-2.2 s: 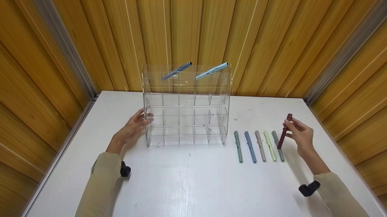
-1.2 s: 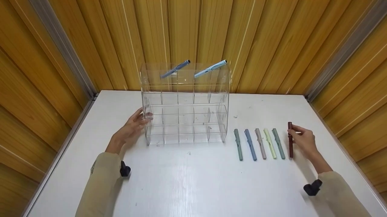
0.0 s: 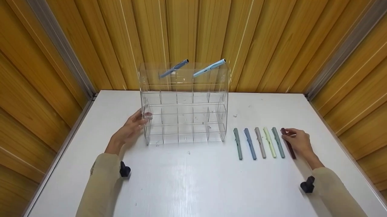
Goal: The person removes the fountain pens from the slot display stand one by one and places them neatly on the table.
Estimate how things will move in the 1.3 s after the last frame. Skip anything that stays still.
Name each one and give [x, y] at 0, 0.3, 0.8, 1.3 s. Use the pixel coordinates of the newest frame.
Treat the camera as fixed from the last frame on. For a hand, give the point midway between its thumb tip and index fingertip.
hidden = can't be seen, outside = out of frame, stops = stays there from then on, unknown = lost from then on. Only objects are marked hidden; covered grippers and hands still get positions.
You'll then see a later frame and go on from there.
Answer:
right hand: [287, 134] [287, 133] [290, 126] [277, 116]

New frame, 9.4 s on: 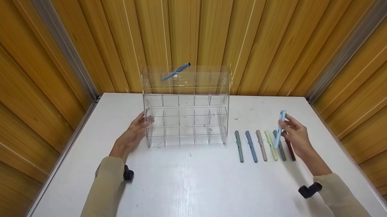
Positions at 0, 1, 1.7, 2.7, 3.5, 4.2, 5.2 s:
pale sky-blue fountain pen: [280, 129] [293, 136] [297, 140] [298, 142] [299, 145] [298, 145] [299, 148]
right hand: [284, 119] [297, 129] [298, 132] [299, 135] [299, 138] [300, 134] [261, 108]

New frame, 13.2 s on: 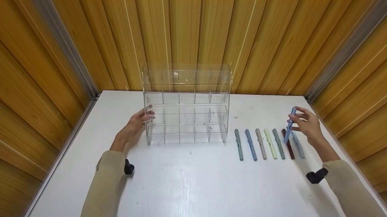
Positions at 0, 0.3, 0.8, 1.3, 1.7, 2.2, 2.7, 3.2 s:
medium blue fountain pen: [290, 125] [298, 130] [306, 135] [313, 140] [314, 145] [313, 145] [309, 145] [307, 144]
right hand: [296, 113] [302, 117] [310, 123] [315, 129] [315, 135] [312, 137] [309, 137] [307, 136]

